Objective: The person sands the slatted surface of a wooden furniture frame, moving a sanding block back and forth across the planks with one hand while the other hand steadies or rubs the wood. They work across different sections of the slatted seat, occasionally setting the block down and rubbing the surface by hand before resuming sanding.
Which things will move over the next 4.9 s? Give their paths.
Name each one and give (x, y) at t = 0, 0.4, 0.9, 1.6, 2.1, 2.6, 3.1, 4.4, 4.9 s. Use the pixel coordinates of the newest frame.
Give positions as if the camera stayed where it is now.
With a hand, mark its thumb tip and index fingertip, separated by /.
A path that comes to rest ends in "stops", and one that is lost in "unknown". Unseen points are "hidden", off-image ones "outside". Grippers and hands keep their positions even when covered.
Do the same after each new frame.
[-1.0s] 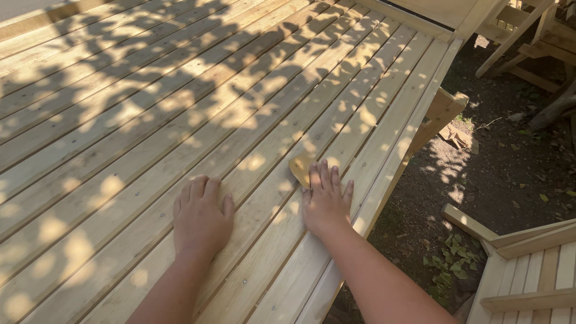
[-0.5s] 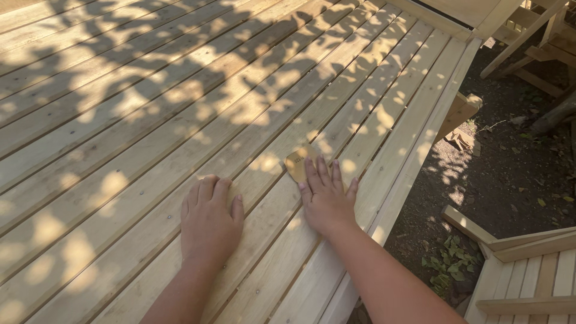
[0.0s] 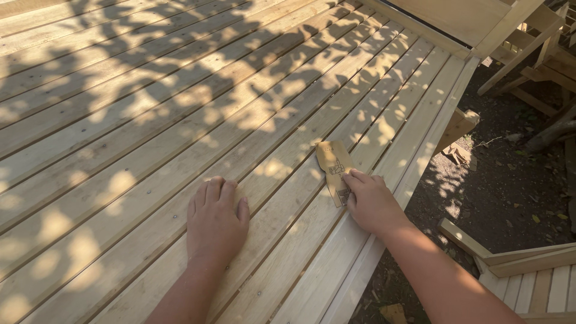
tan sandpaper sheet: (337, 173) (333, 167) (343, 167) (323, 186) (322, 188) (307, 210) (324, 187) (322, 189) (335, 184)
right hand: (350, 199)/(346, 174) (341, 204)/(337, 174) (320, 188)/(321, 162) (317, 218)/(310, 188) (316, 219)/(310, 188) (301, 245)/(291, 210) (314, 216)/(311, 187) (316, 220)/(313, 194) (327, 210)/(323, 184)

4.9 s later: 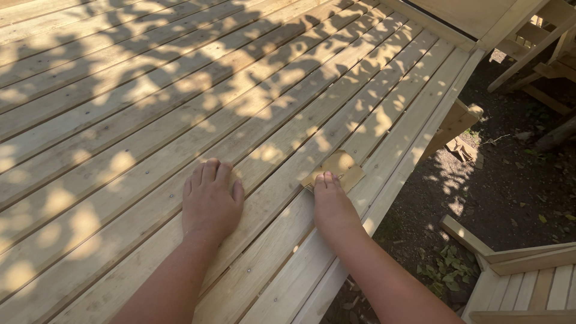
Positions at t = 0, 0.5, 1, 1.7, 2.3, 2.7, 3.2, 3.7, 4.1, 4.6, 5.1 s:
tan sandpaper sheet: (333, 175) (302, 195) (257, 253) (275, 238) (289, 237) (298, 218) (285, 212) (338, 167) (324, 199) (271, 245) (313, 173)
right hand: (324, 200)/(322, 175) (296, 232)/(293, 202) (233, 261)/(241, 244) (277, 276)/(266, 243) (265, 278)/(260, 243) (266, 230)/(284, 191) (255, 235)/(249, 200) (313, 179)/(313, 155) (300, 215)/(297, 190) (246, 268)/(240, 230) (281, 189)/(280, 161)

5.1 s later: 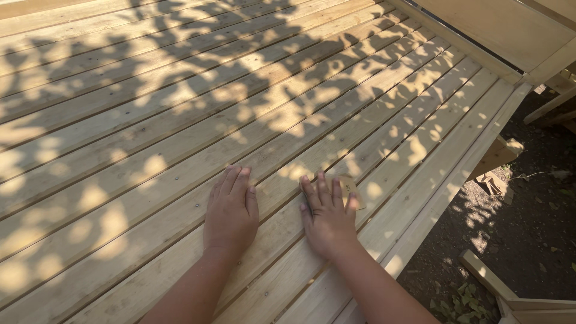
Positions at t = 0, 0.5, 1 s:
tan sandpaper sheet: (335, 193) (331, 175) (323, 171)
left hand: (251, 189)/(248, 169) (215, 214)/(208, 188) (211, 219)/(204, 190)
right hand: (301, 205)/(303, 177) (310, 187)/(310, 163) (296, 182)/(296, 157)

